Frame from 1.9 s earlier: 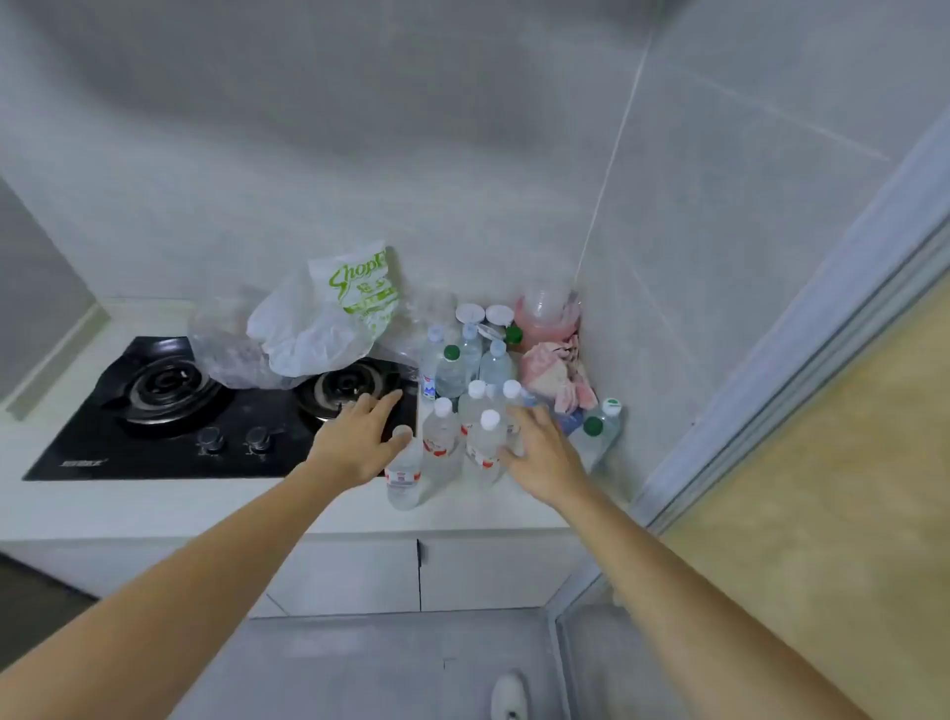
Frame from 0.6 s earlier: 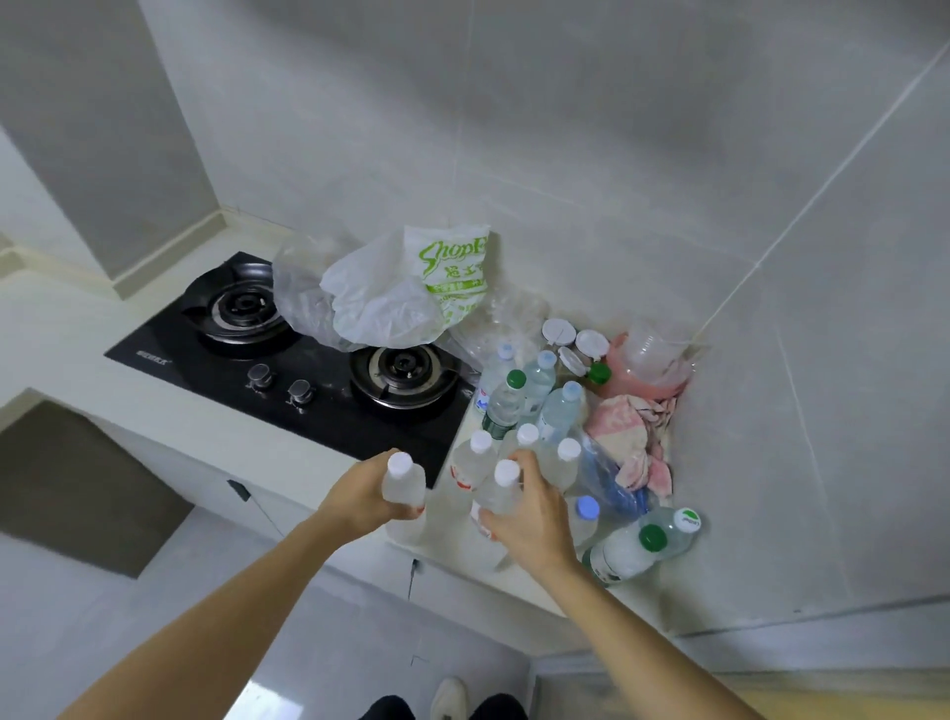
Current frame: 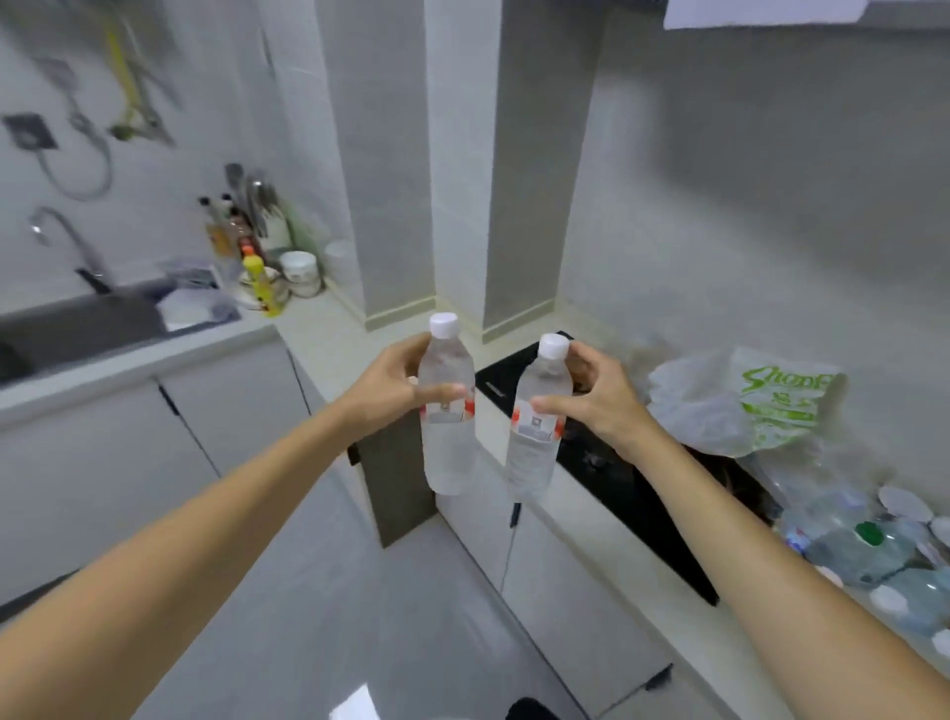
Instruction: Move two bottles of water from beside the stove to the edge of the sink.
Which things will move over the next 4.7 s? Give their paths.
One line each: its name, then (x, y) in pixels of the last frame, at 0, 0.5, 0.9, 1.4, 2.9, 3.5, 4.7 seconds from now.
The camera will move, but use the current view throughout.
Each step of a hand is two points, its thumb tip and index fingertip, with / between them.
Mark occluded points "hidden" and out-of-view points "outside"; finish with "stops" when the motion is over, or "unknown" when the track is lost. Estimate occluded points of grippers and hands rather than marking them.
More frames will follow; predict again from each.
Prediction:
white-capped water bottle with red label: (447, 405) outside outside outside outside outside outside
white-capped water bottle with red label: (539, 417) (131, 318) outside outside outside outside outside
left hand: (465, 387)/(461, 350) (33, 298)/(14, 266) outside outside outside outside outside
right hand: (534, 410)/(543, 360) (84, 286)/(94, 237) outside outside outside outside outside

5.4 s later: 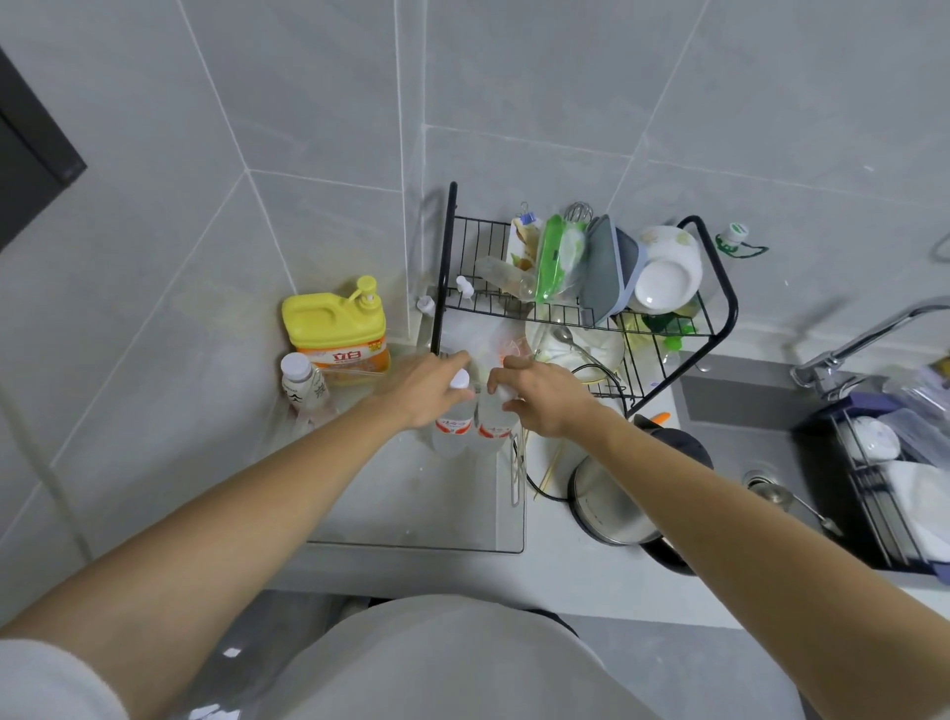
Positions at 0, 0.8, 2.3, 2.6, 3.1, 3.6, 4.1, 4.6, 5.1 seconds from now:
right hand: (507, 406)/(494, 388) (497, 404)/(502, 364) unknown

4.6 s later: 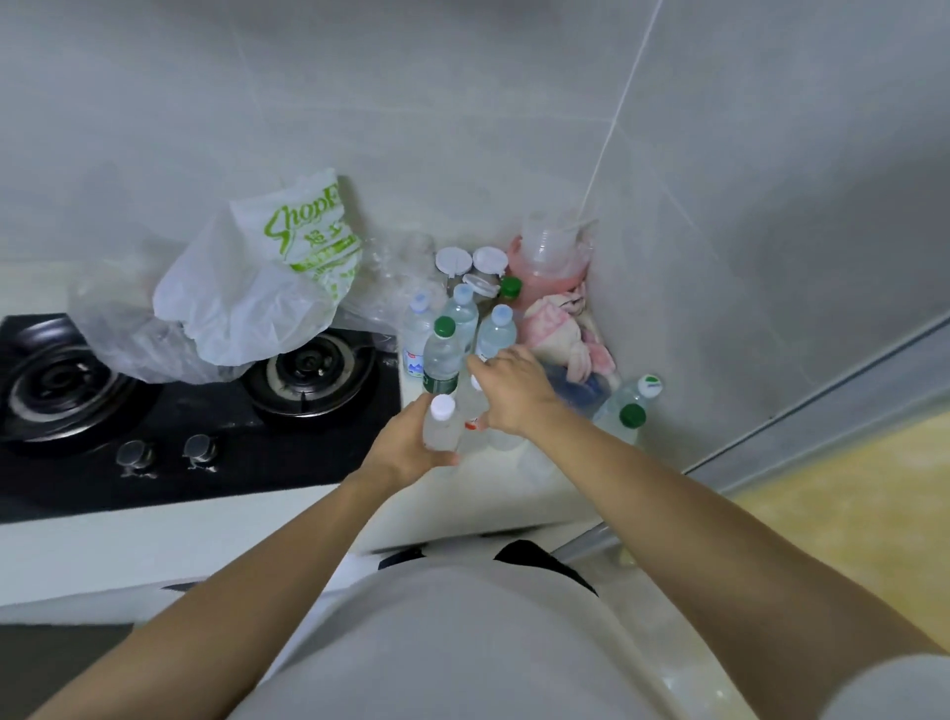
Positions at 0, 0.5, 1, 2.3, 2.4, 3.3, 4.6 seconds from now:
white-capped water bottle with red label: (441, 426) (402, 428) outside hidden hidden hidden hidden
white-capped water bottle with red label: (475, 402) (458, 407) (110, 466) hidden hidden hidden hidden
left hand: (458, 462)/(448, 413) (428, 427)/(396, 398) outside unknown
right hand: (472, 428)/(479, 375) (463, 411)/(455, 369) (88, 458)/(24, 369) unknown

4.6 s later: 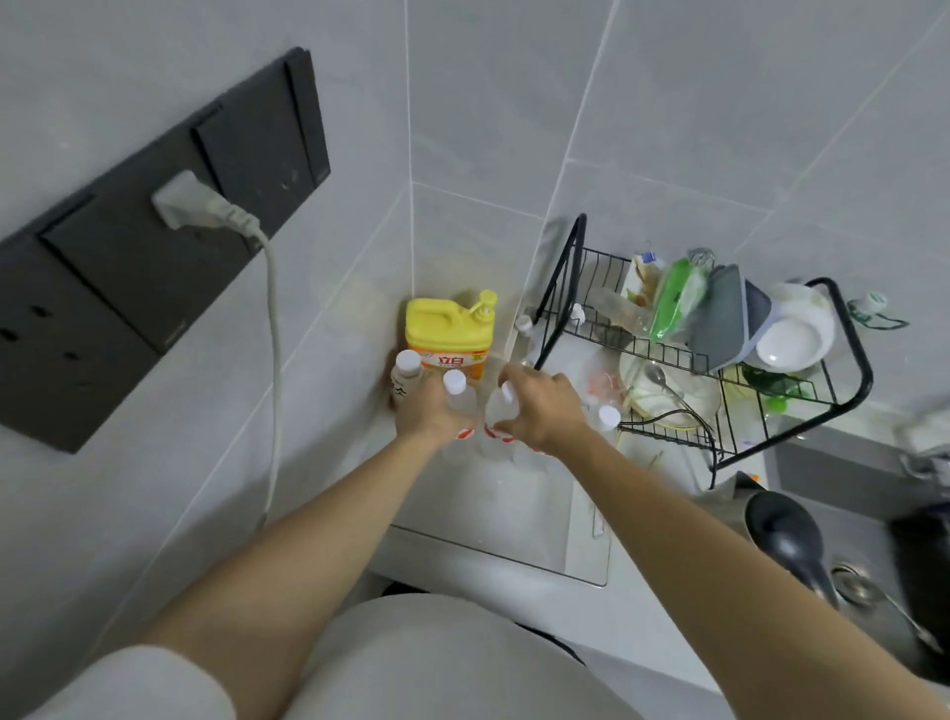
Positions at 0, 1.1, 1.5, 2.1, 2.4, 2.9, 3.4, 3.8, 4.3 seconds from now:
left hand: (484, 420)/(460, 397) (492, 397)/(483, 379) (489, 400)/(474, 377) outside outside unknown
right hand: (494, 426)/(500, 382) (514, 407)/(517, 385) (505, 422)/(514, 388) outside outside unknown

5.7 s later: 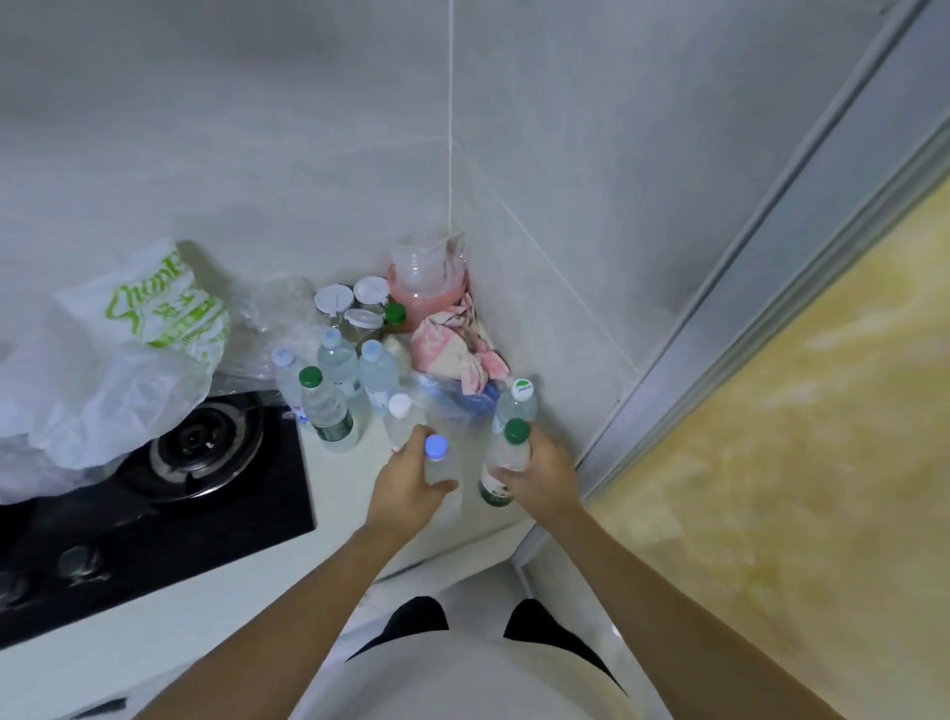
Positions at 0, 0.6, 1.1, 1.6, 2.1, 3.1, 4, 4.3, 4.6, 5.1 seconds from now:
blue-capped clear water bottle: (441, 475) (105, 716) hidden hidden hidden hidden hidden hidden hidden hidden
green-capped water bottle with green label: (503, 465) (252, 557) hidden hidden hidden hidden hidden hidden hidden hidden
left hand: (456, 483)/(436, 449) (66, 697)/outside unknown
right hand: (492, 472)/(505, 446) (226, 575)/(203, 501) unknown

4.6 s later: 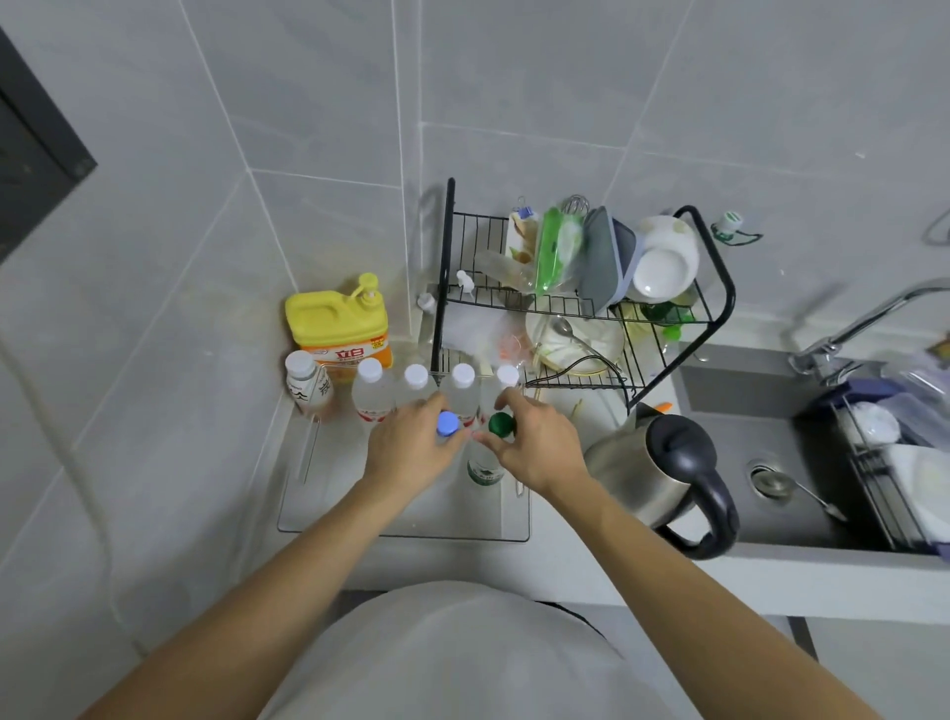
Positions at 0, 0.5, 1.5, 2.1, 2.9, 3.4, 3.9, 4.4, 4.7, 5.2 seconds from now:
blue-capped clear water bottle: (447, 441) (458, 446) (458, 445) (455, 442) (475, 440) (475, 440) hidden hidden hidden hidden
green-capped water bottle with green label: (490, 448) (498, 445) (496, 445) (495, 444) (514, 437) (514, 437) hidden hidden hidden hidden
left hand: (467, 427)/(442, 423) (471, 432)/(459, 423) (460, 434)/(470, 421) (458, 433)/(465, 413) (480, 399)/(465, 373) (823, 445)/(840, 366) outside unknown
right hand: (474, 431)/(502, 410) (498, 425)/(510, 409) (491, 423)/(515, 410) (489, 430)/(511, 416) (514, 422)/(533, 395) (847, 476)/(923, 435) outside unknown

